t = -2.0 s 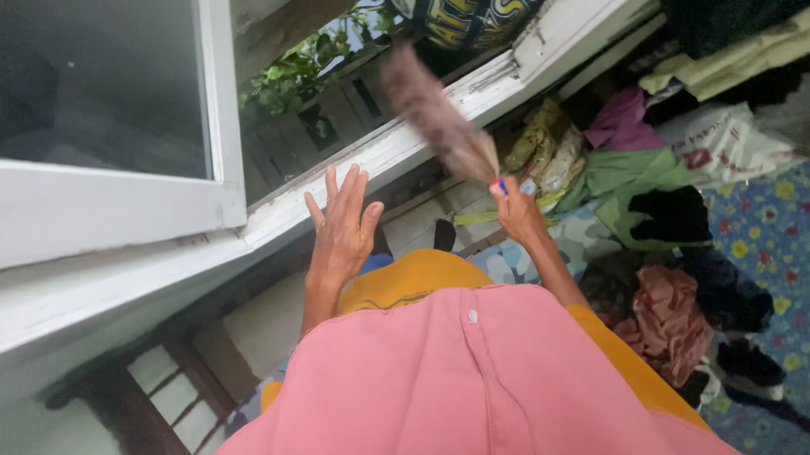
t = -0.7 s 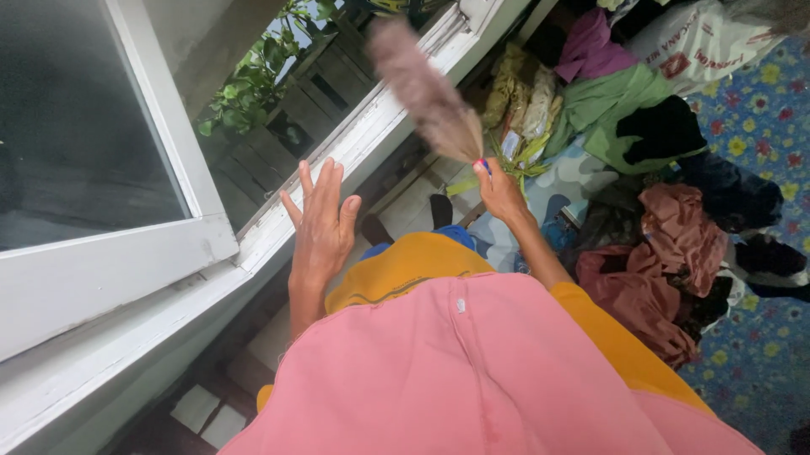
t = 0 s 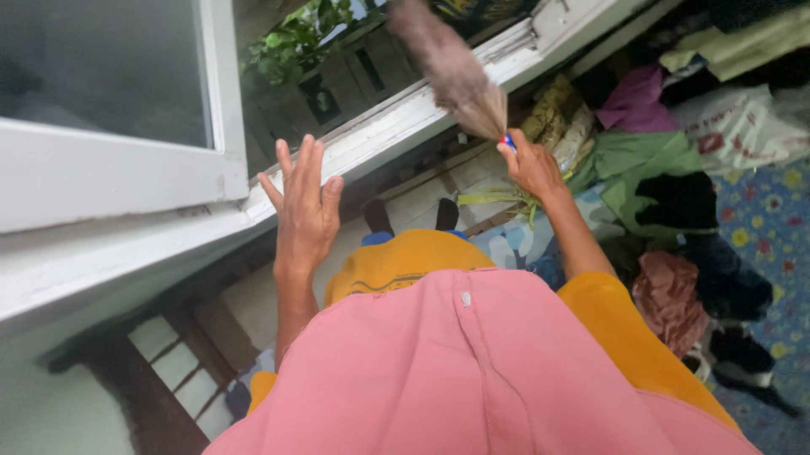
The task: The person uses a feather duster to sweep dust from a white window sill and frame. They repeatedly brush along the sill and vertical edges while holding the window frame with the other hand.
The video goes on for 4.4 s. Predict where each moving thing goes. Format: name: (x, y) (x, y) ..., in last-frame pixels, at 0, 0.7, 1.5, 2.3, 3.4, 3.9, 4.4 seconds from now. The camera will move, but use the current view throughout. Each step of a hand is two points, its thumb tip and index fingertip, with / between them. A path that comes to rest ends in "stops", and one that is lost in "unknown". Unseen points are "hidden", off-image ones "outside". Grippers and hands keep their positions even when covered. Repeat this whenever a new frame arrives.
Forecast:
brown feather duster with blue handle: (458, 76) (351, 134) (286, 165) (247, 109) (301, 165) (430, 76) (518, 57)
left hand: (338, 179)/(319, 142) (259, 253)/(223, 228) (247, 279)/(212, 260) (258, 271)/(219, 251) (264, 267)/(239, 245) (301, 210)/(282, 184) (360, 140)/(350, 108)
right hand: (501, 147)/(505, 136) (424, 156)/(425, 144) (376, 170)/(376, 158) (319, 152)/(310, 138) (377, 173)/(383, 161) (480, 144)/(483, 140) (516, 138)/(521, 140)

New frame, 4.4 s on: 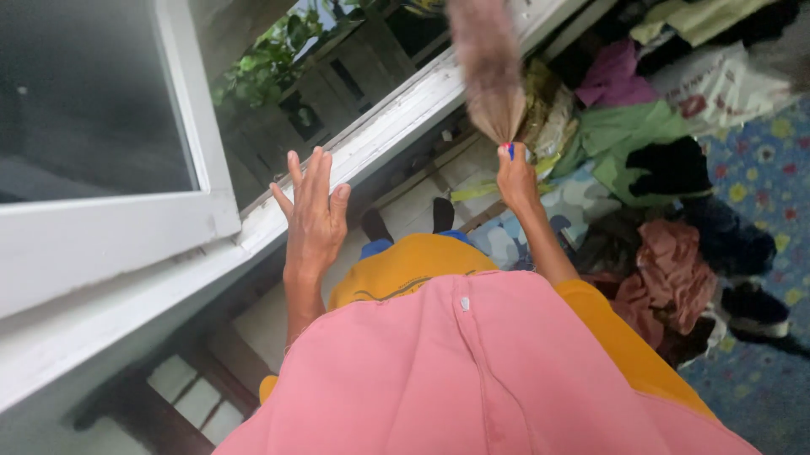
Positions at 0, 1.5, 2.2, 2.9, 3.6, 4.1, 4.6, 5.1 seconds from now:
brown feather duster with blue handle: (491, 70) (618, 33) (499, 79) (442, 69) (327, 167) (293, 171) (279, 198) (157, 151)
left hand: (346, 186)/(331, 154) (379, 164)/(369, 133) (364, 168)/(354, 137) (300, 193)/(274, 162) (254, 268)/(220, 248) (243, 301)/(207, 286) (243, 308)/(207, 294) (245, 312)/(212, 292)
right hand: (501, 150)/(507, 150) (605, 79)/(592, 85) (516, 153)/(527, 159) (485, 133)/(499, 129) (406, 162)/(411, 150) (365, 171)/(372, 159) (354, 185)/(361, 169) (222, 192)/(228, 178)

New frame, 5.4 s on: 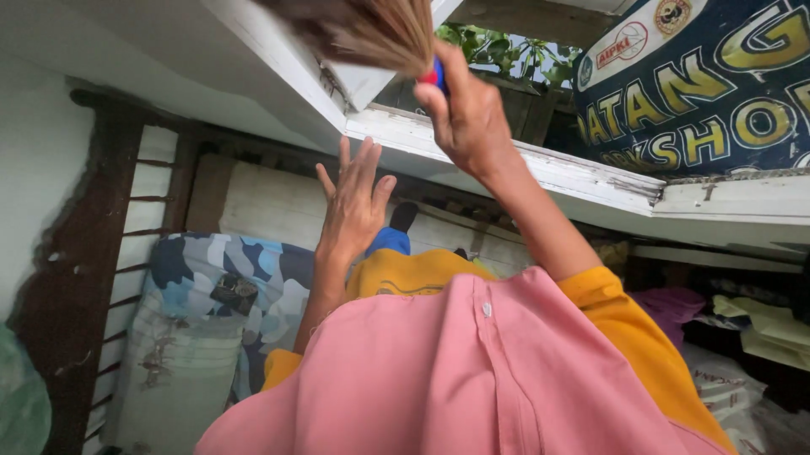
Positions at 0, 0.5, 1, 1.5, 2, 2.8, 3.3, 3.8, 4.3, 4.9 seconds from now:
brown feather duster with blue handle: (373, 30) (454, 131) outside (494, 45) outside outside outside outside (513, 28) (405, 111)
left hand: (388, 180)/(380, 146) (388, 172)/(377, 141) (387, 163)/(380, 131) (378, 141)/(374, 119) (384, 134)/(383, 112) (403, 147)/(399, 125) (406, 161)/(400, 135) (412, 173)/(404, 147) (427, 194)/(417, 167) (405, 203)/(395, 178)
right hand: (423, 89)/(424, 49) (499, 187)/(511, 181) outside (478, 84)/(456, 93) outside outside (502, 33)/(476, 41) (450, 113)/(456, 101) (513, 126)/(514, 125) (471, 177)/(480, 167)

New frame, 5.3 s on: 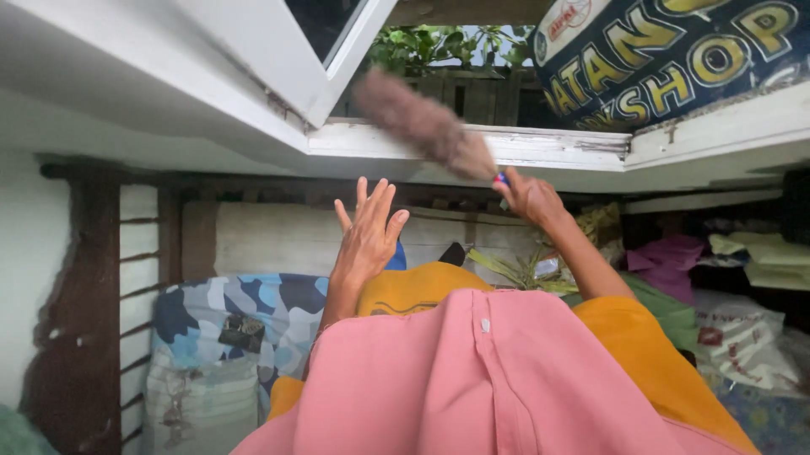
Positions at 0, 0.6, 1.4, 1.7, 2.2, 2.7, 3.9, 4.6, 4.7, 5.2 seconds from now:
brown feather duster with blue handle: (430, 129) (597, 176) outside outside (664, 188) (611, 150) (457, 130) (465, 44) (403, 51) (424, 136)
left hand: (405, 214)/(392, 188) (485, 207)/(475, 179) (561, 201)/(554, 176) (566, 205)/(561, 180) (543, 191)/(536, 162) (495, 168)/(488, 139) (389, 194)/(370, 162) (386, 205)/(370, 175) (388, 205)/(372, 175) (378, 205)/(362, 183)
right hand: (496, 186)/(508, 181) (579, 240)/(588, 248) outside outside (628, 252)/(624, 263) (610, 219)/(619, 228) (505, 177)/(515, 175) (491, 94)/(478, 81) (446, 85)/(441, 64) (493, 178)/(501, 171)

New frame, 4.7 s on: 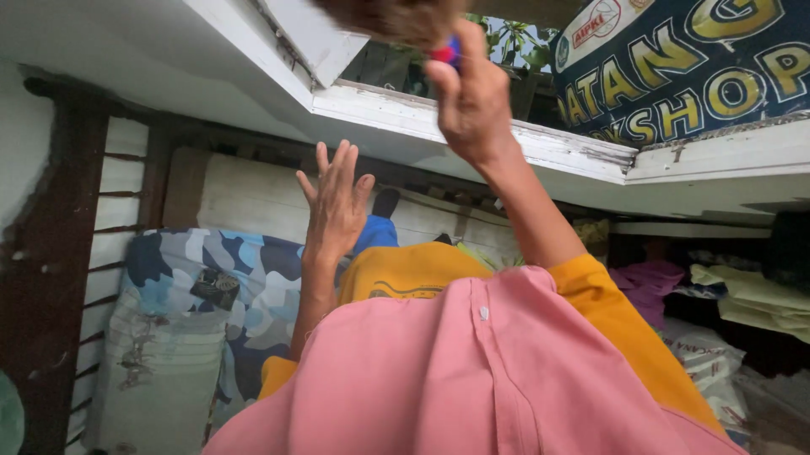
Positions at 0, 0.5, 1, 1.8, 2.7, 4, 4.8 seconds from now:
brown feather duster with blue handle: (399, 19) (418, 119) (430, 71) outside outside (384, 50) (274, 7)
left hand: (366, 181)/(356, 148) (356, 180)/(345, 155) (371, 164)/(365, 136) (361, 144)/(356, 125) (368, 146)/(360, 130) (387, 190)/(380, 166) (354, 203)/(346, 168)
right hand: (438, 63)/(438, 41) (480, 174)/(490, 168) outside outside (464, 30)/(447, 52) (447, 151)/(456, 149) (322, 67)/(332, 46)

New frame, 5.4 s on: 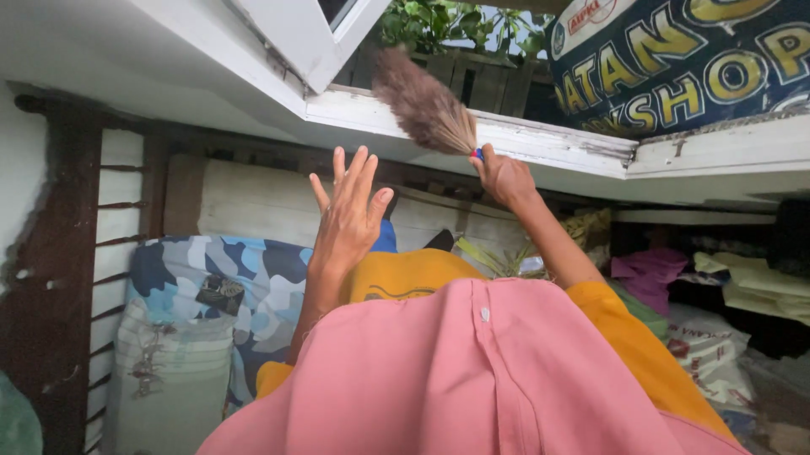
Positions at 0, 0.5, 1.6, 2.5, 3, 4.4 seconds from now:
brown feather duster with blue handle: (428, 107) (460, 153) (727, 167) (742, 204) (755, 223) (606, 175)
left hand: (389, 193)/(375, 159) (425, 178)/(413, 143) (557, 167)/(557, 136) (563, 162)/(564, 134) (566, 174)/(568, 146) (530, 170)/(525, 137)
right hand: (471, 160)/(484, 156) (523, 198)/(534, 195) (678, 236)/(673, 250) (697, 259)/(690, 268) (709, 277)/(698, 284) (638, 239)/(648, 244)

